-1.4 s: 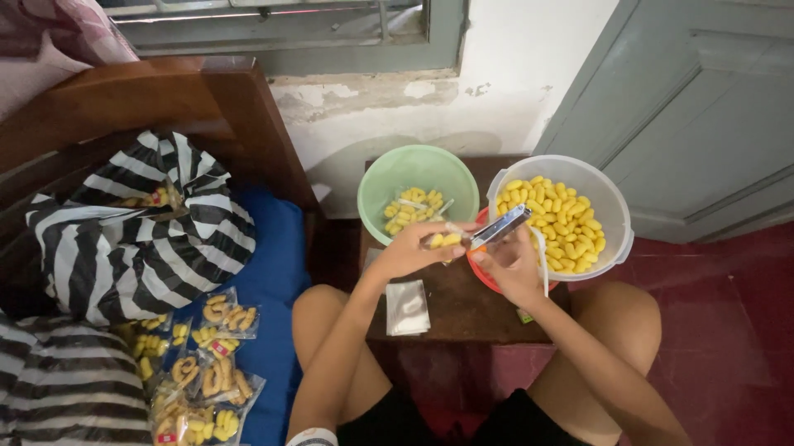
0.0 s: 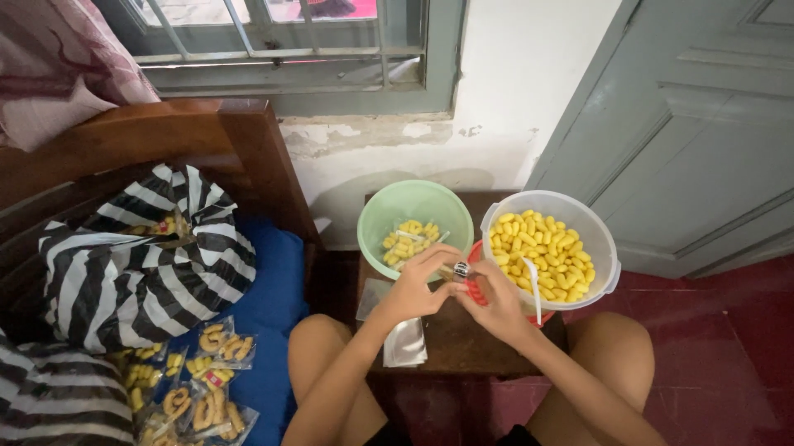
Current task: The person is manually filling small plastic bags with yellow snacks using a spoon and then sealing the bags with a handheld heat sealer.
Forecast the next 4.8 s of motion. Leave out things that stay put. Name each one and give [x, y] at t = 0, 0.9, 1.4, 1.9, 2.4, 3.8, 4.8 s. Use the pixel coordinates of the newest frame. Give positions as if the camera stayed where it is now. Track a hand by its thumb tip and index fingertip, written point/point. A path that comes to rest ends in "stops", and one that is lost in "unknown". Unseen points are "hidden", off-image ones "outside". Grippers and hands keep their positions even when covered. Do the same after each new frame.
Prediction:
metal stapler-style sealer with orange end: [462, 270] [456, 266] [459, 276] [472, 297] [477, 294] [497, 292] [512, 309]
left hand: [466, 286]/[466, 266] [467, 271]/[468, 266] [468, 280]/[469, 273] [458, 294]/[476, 288] [454, 292]/[476, 289] [477, 279]/[480, 265] [459, 267]/[458, 244]
right hand: [456, 292]/[466, 270] [457, 283]/[469, 267] [455, 294]/[470, 280] [453, 310]/[478, 310] [455, 310]/[481, 314] [461, 298]/[466, 302] [461, 313]/[483, 313]

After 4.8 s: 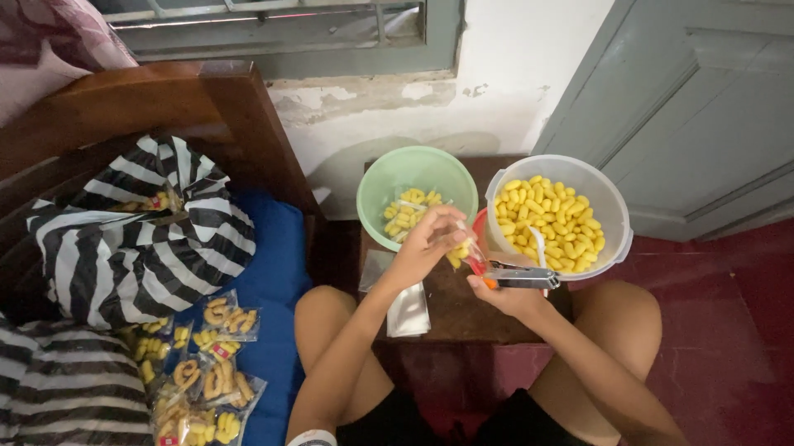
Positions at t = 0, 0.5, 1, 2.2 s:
small clear bag of yellow snacks: [460, 253] [469, 265] [470, 277] [469, 281]
left hand: [464, 236]/[464, 212] [474, 256]/[484, 250] [477, 266]/[490, 265] [479, 280]/[483, 267]

